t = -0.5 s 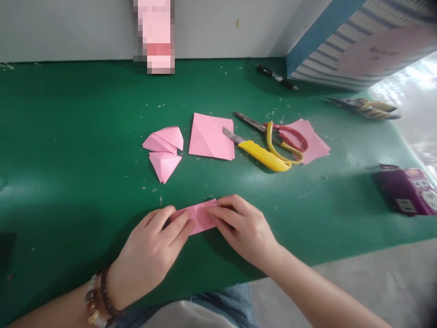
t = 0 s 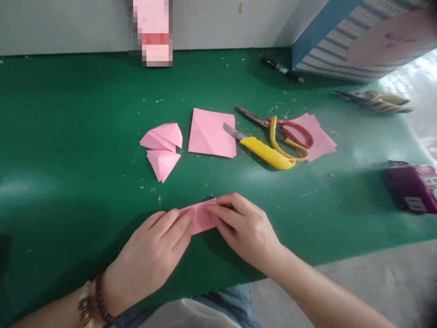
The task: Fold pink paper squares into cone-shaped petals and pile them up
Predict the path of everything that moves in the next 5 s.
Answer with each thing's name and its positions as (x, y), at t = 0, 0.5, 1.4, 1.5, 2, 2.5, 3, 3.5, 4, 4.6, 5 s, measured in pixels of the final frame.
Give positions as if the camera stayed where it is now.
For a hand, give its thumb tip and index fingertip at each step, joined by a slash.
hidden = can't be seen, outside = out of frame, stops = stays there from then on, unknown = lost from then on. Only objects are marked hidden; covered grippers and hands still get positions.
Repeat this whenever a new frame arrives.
pink origami paper square: (197, 218) (197, 218) (199, 220) (200, 221) (200, 220) (196, 219) (199, 218) (197, 221) (200, 219) (205, 232) (202, 229)
left hand: (178, 238)/(196, 223) (175, 234)/(199, 221) (186, 233)/(198, 224) (186, 234)/(197, 224) (188, 232)/(200, 222) (174, 223)/(200, 225) (180, 226)/(198, 222) (189, 236)/(201, 225) (184, 235)/(197, 224) (184, 231)/(196, 225) (180, 235)/(188, 237)
right hand: (217, 210)/(204, 208) (216, 211)/(206, 209) (203, 291)/(201, 292) (205, 290)/(203, 290) (228, 254)/(234, 255) (208, 224)/(209, 231) (183, 234)/(185, 242) (215, 258)/(199, 254) (246, 236)/(237, 227) (229, 242)/(227, 250) (235, 235)/(222, 235)

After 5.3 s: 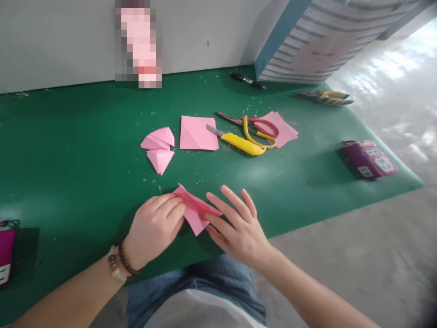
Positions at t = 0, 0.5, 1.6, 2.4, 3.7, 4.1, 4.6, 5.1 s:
pink origami paper square: (196, 210) (198, 206) (196, 197) stops
left hand: (182, 210)/(187, 207) (194, 223)/(196, 210) (187, 218)/(200, 213) (183, 221)/(202, 212) (181, 215)/(199, 202) (177, 214)/(197, 206) (189, 215)/(199, 207) (189, 216)/(198, 207)
right hand: (213, 222)/(204, 217) (215, 215)/(210, 217) (207, 206)/(210, 210) (207, 204)/(208, 207) (196, 209)/(201, 217) (187, 219)/(192, 224) (203, 247)/(196, 244) (221, 235)/(215, 228)

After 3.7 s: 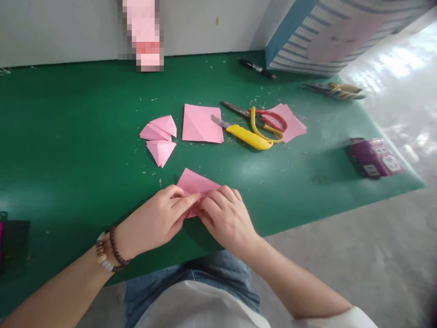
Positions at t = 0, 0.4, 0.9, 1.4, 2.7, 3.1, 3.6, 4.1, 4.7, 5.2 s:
left hand: (182, 210)/(202, 197) (178, 208)/(199, 201) (191, 210)/(202, 202) (191, 212)/(200, 201) (183, 217)/(200, 211) (191, 229)/(198, 208) (191, 236)/(199, 213) (192, 236)/(205, 212) (191, 237)/(203, 213) (190, 232)/(208, 206)
right hand: (198, 204)/(203, 212) (189, 215)/(194, 219) (205, 243)/(198, 240) (223, 231)/(218, 224) (228, 196)/(214, 199) (216, 211)/(210, 208) (208, 196)/(206, 199) (206, 197)/(204, 199) stops

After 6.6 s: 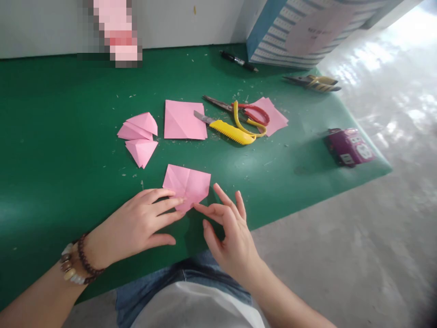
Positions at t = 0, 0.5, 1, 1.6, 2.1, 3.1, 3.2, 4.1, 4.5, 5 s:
left hand: (171, 236)/(183, 215) (171, 236)/(183, 216) (174, 245)/(183, 198) (174, 243)/(186, 216) (173, 238)/(178, 209) (176, 248)/(187, 210) (177, 249)/(189, 209) (175, 251)/(187, 213) (174, 249)/(188, 213) (174, 246)/(188, 212)
right hand: (209, 220)/(204, 212) (222, 207)/(221, 203) (188, 207)/(188, 208) (221, 184)/(203, 181) (201, 213)/(194, 212) (190, 193)/(189, 197) (190, 193)/(189, 197) (191, 192)/(186, 196) (188, 193)/(184, 195) (186, 195)/(186, 194)

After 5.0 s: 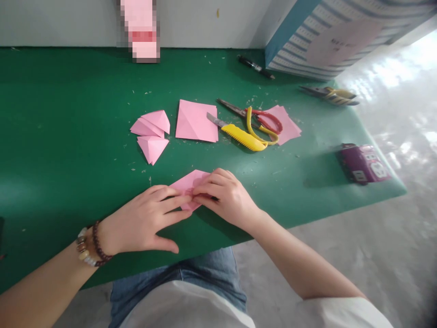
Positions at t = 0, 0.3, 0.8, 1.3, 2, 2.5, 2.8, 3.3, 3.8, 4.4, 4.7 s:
pink origami paper square: (192, 188) (194, 188) (193, 189) (195, 189) (195, 190) (194, 189) (197, 197) (192, 197) (190, 194) stops
left hand: (176, 244)/(193, 212) (178, 243)/(196, 211) (178, 244)/(192, 213) (178, 244)/(190, 213) (180, 248)/(196, 201) (180, 250)/(195, 208) (178, 245)/(185, 213) (180, 242)/(187, 207) (180, 249)/(188, 213) (177, 249)/(193, 213) (177, 250)/(194, 213)
right hand: (193, 195)/(192, 194) (202, 196)/(200, 192) (199, 201)/(206, 173) (214, 193)/(219, 164) (205, 201)/(203, 178) (194, 213)/(199, 180) (221, 190)/(208, 188) (207, 211)/(201, 209) (204, 201)/(199, 204) stops

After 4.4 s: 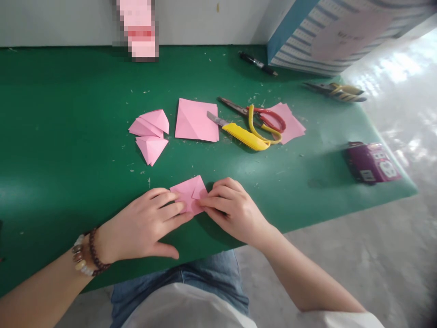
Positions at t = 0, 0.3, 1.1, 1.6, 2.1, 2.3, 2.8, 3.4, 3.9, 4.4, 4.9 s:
left hand: (177, 252)/(193, 215) (177, 253)/(194, 215) (177, 250)/(193, 214) (176, 250)/(189, 218) (176, 250)/(190, 217) (175, 250)/(191, 217) (175, 249)/(195, 215) (174, 247)/(192, 217) (175, 256)/(192, 206) (171, 246)/(190, 211) (172, 245)/(190, 212)
right hand: (203, 203)/(197, 204) (203, 204)/(197, 204) (204, 204)/(196, 203) (205, 204)/(198, 203) (200, 247)/(194, 247) (203, 246)/(198, 249) (214, 231)/(204, 227) (235, 222)/(233, 225) (196, 224)/(187, 218) (196, 230)/(184, 222) (198, 230)/(185, 223)

